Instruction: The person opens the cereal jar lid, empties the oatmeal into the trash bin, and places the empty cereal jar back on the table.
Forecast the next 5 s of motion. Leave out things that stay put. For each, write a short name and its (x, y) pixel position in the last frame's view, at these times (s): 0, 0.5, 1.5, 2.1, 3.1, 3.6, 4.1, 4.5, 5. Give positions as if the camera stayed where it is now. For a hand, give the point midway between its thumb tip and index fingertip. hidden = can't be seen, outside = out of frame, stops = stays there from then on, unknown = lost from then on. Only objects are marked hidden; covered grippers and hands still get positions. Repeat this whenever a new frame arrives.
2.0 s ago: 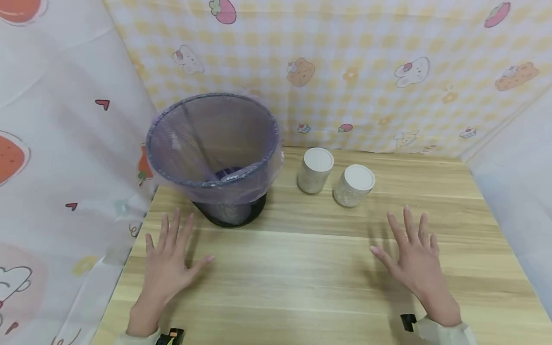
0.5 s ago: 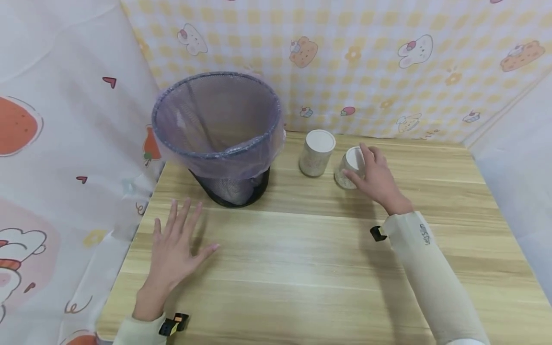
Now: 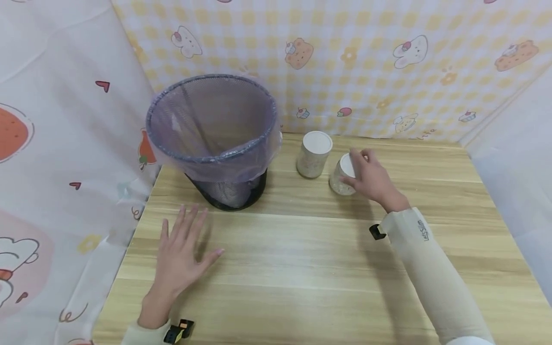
clear plastic cereal jar: (345, 177) (331, 191) (319, 200) (317, 204) (292, 224) (288, 232) (287, 233) stops
round silver jar lid: (354, 166) (339, 178) (326, 191) (323, 195) (296, 214) (291, 222) (290, 224) stops
left hand: (209, 231) (228, 234) (243, 230) (256, 231) (283, 229) (284, 231) (287, 231) stops
right hand: (344, 164) (328, 179) (315, 192) (311, 197) (286, 214) (283, 223) (283, 222) (283, 224) (282, 226)

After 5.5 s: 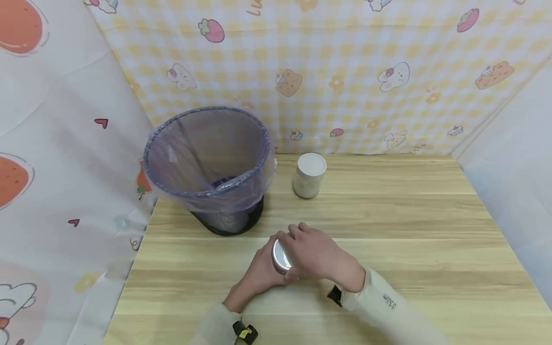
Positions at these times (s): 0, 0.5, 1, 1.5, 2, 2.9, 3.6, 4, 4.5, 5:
round silver jar lid: (286, 255) (287, 256) (287, 253) (289, 256) (289, 252) (290, 253) (288, 257) (287, 254) (287, 256) (301, 251)

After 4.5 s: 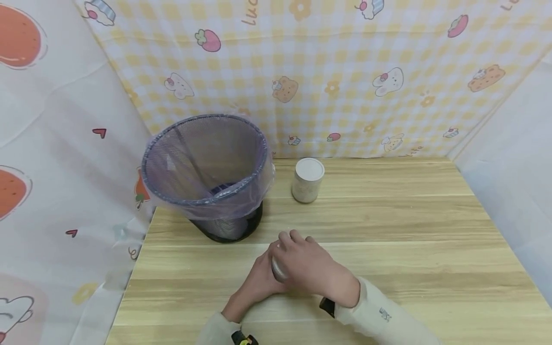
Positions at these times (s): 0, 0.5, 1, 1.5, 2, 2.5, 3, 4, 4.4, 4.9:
clear plastic cereal jar: (285, 267) (289, 264) (291, 264) (292, 262) (293, 263) (267, 272) (213, 276) (114, 180) (132, 157) (141, 154)
round silver jar lid: (286, 261) (299, 256) (322, 244) (323, 243) (320, 246) (315, 249) (315, 249) hidden hidden hidden
left hand: (288, 262) (289, 264) (289, 264) (292, 265) (291, 265) (270, 270) (218, 273) (117, 175) (126, 151) (131, 153)
right hand: (277, 265) (288, 259) (318, 247) (322, 252) (318, 255) (293, 220) (234, 192) (232, 196) stops

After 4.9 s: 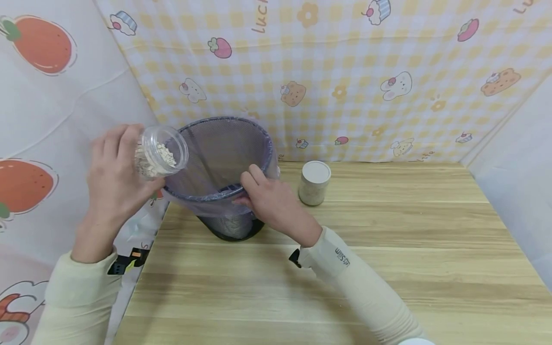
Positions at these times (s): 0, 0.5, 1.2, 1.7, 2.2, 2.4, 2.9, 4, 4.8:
clear plastic cereal jar: (155, 153) (158, 154) (163, 154) (166, 154) (166, 154) (166, 154) (168, 154) stops
left hand: (146, 152) (151, 152) (159, 154) (161, 156) (159, 154) (161, 153) stops

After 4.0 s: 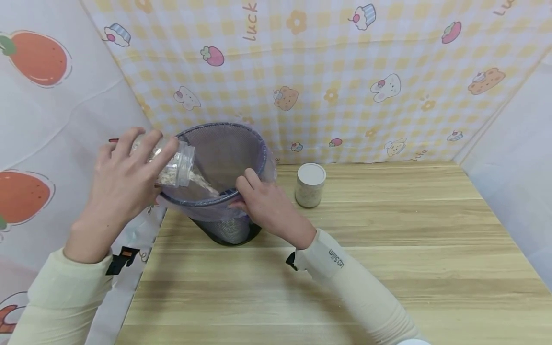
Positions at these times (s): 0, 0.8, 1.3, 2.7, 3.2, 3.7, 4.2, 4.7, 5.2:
clear plastic cereal jar: (164, 161) (166, 161) (167, 162) (173, 163) (175, 164) (174, 168) (174, 167) (174, 163) (165, 153)
left hand: (158, 158) (160, 158) (159, 156) (164, 156) (165, 166) (165, 169) (164, 167) (167, 152) (151, 139)

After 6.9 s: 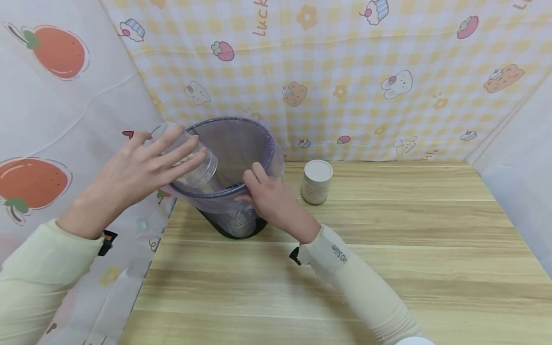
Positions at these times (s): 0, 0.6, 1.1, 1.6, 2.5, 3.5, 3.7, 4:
clear plastic cereal jar: (186, 156) (187, 159) (193, 159) (196, 156) (205, 165) (196, 155) (204, 163) (209, 158)
left hand: (179, 162) (181, 171) (191, 174) (195, 161) (204, 163) (186, 175) (207, 167) (212, 165)

